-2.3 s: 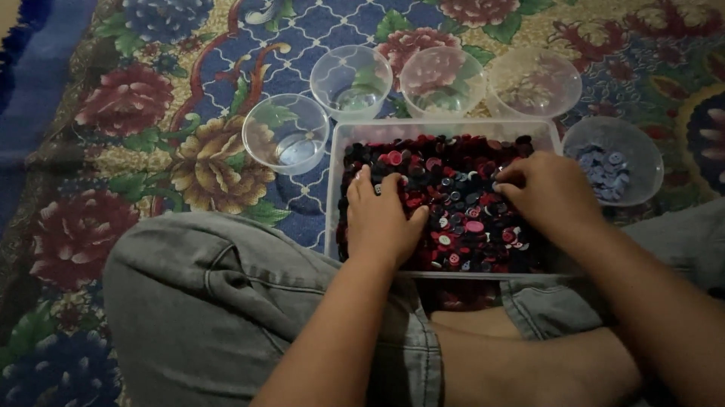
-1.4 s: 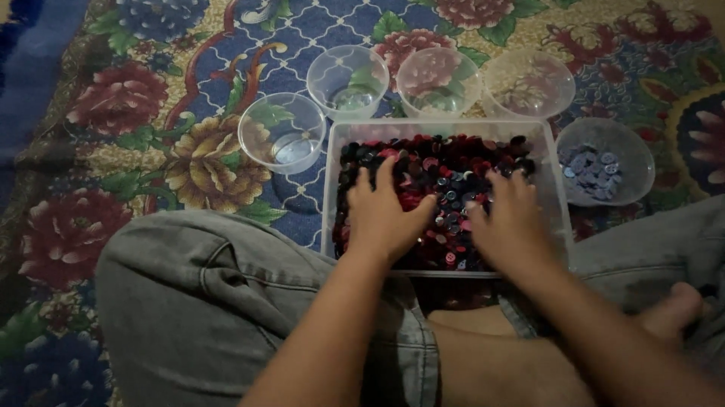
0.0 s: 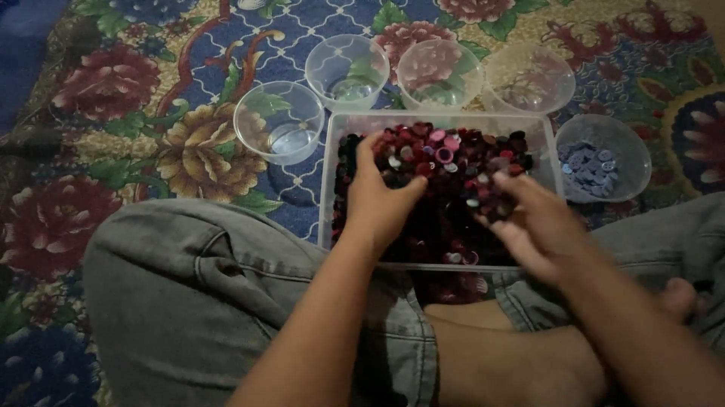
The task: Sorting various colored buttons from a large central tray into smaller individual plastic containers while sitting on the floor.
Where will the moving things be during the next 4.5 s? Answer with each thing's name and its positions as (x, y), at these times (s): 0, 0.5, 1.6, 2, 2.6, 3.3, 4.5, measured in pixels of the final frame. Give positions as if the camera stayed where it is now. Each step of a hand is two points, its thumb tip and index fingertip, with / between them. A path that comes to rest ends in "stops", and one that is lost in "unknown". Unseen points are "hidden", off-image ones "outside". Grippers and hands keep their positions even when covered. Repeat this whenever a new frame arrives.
left hand: (423, 178)/(383, 135) (403, 188)/(397, 150) (412, 176)/(405, 176) (415, 180)/(407, 180) (414, 183)/(405, 183) (426, 177)/(416, 176) (457, 248)/(459, 249)
right hand: (499, 172)/(496, 170) (520, 192)/(512, 180) (475, 205)/(475, 192) (473, 201)/(477, 199) (474, 208)/(473, 198) (618, 167)/(649, 147) (486, 265)/(476, 260)

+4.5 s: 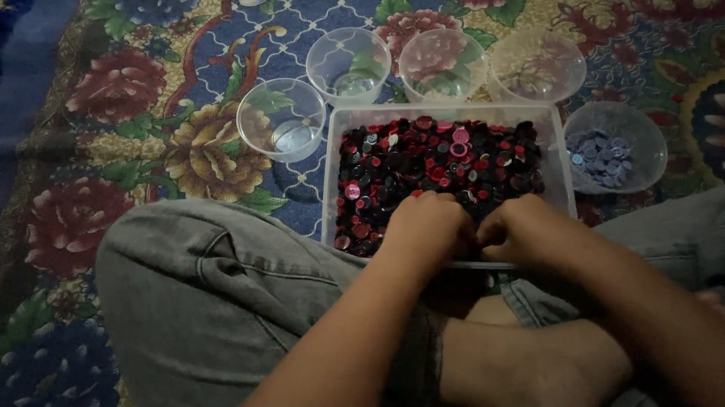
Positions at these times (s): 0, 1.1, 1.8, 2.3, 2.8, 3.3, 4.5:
left hand: (458, 239)/(460, 240) (462, 218)/(450, 209) (422, 182)/(420, 176) (423, 185)/(416, 179) stops
right hand: (488, 255)/(478, 250) (502, 196)/(494, 172) (514, 168)/(487, 157) (632, 167)/(636, 173) (637, 165)/(645, 151) (653, 149)/(656, 134) (579, 176)/(584, 157)

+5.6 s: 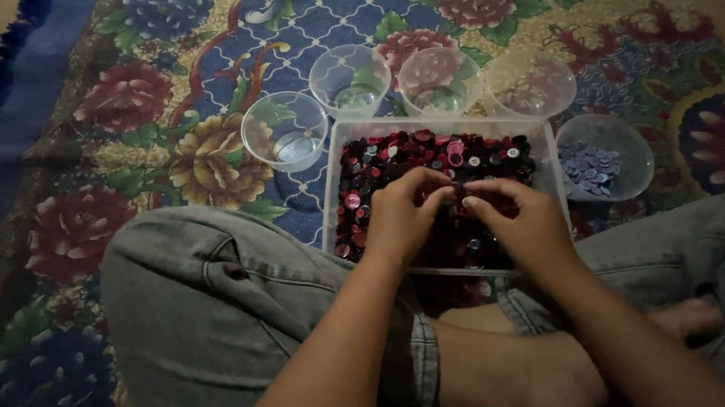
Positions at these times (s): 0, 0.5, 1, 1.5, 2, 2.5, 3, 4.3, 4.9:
small blue button: hidden hidden hidden hidden hidden (413, 146) (413, 146) (422, 174) (423, 178)
left hand: (448, 194)/(447, 186) (429, 181)/(425, 176) (453, 200)/(452, 191) (417, 198)/(369, 167) (447, 237)/(399, 171) (412, 175)/(388, 138) (415, 172)/(408, 153) (421, 184)/(419, 182) (418, 186)/(420, 184)
right hand: (469, 206)/(466, 191) (633, 140)/(637, 126) (495, 214)/(489, 189) (496, 229)/(508, 223) (437, 210)/(446, 220) (524, 164)/(508, 149) (493, 186)/(493, 172) (498, 168)/(492, 168) (489, 184)/(486, 176)

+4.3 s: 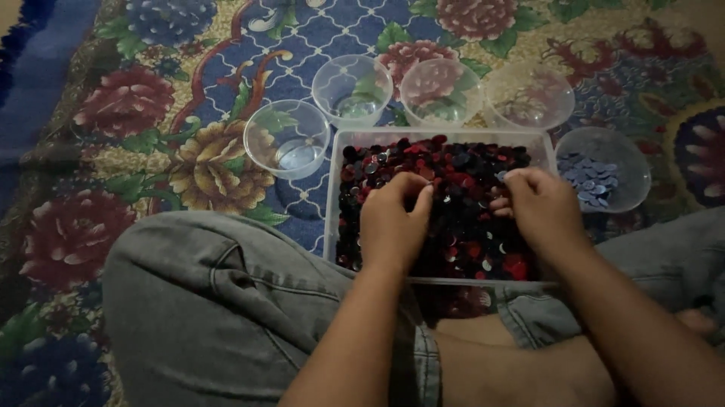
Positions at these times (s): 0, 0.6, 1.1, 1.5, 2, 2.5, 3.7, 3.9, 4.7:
small blue button: (431, 183) (431, 188) (431, 192) (433, 194) (436, 197) (588, 130) hidden hidden hidden
left hand: (429, 193)/(427, 192) (427, 195)/(428, 193) (427, 199)/(428, 197) (429, 200)/(429, 198) (432, 205)/(428, 203) (584, 139)/(571, 138) (404, 193)/(396, 172) (399, 185)/(381, 160) (404, 212)/(392, 186)
right hand: (505, 179)/(498, 179) (495, 194)/(492, 186) (470, 188)/(475, 180) (499, 191)/(498, 182) (546, 174)/(544, 160) (513, 193)/(505, 186) (533, 194)/(534, 171) (462, 204)/(472, 167) (526, 197)/(524, 174)

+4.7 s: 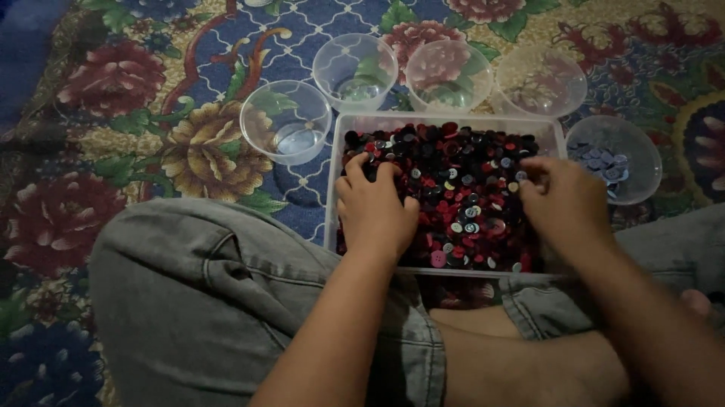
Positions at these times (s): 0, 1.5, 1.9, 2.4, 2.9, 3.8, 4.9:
left hand: (405, 204)/(392, 177) (524, 170)/(522, 169) (515, 166)/(508, 165) (592, 148)/(589, 137) (417, 205)/(415, 191) (395, 183)/(400, 169) (392, 186)/(399, 177)
right hand: (530, 187)/(528, 164) (614, 152)/(620, 134) (628, 157)/(626, 132) (567, 202)/(549, 202) (501, 209)/(507, 167) (490, 206)/(505, 176) (507, 210)/(509, 195)

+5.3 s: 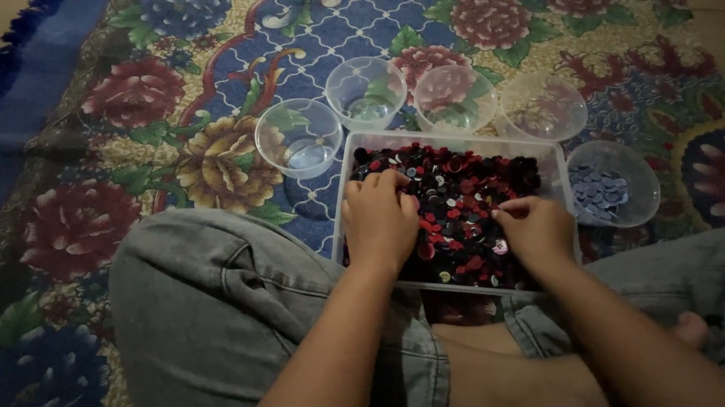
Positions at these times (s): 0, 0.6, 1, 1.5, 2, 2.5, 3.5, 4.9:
left hand: (401, 197)/(406, 189) (473, 269)/(494, 246) (518, 257)/(499, 242) (412, 198)/(401, 178) (422, 205)/(419, 185) (466, 218)/(464, 220) (445, 200)/(449, 194) (478, 206)/(474, 209)
right hand: (500, 219)/(508, 214) (523, 215)/(528, 219) (536, 204)/(540, 192) (578, 185)/(582, 175) (520, 251)/(512, 239) (534, 215)/(524, 204) (492, 223)/(497, 203) (538, 212)/(539, 195)

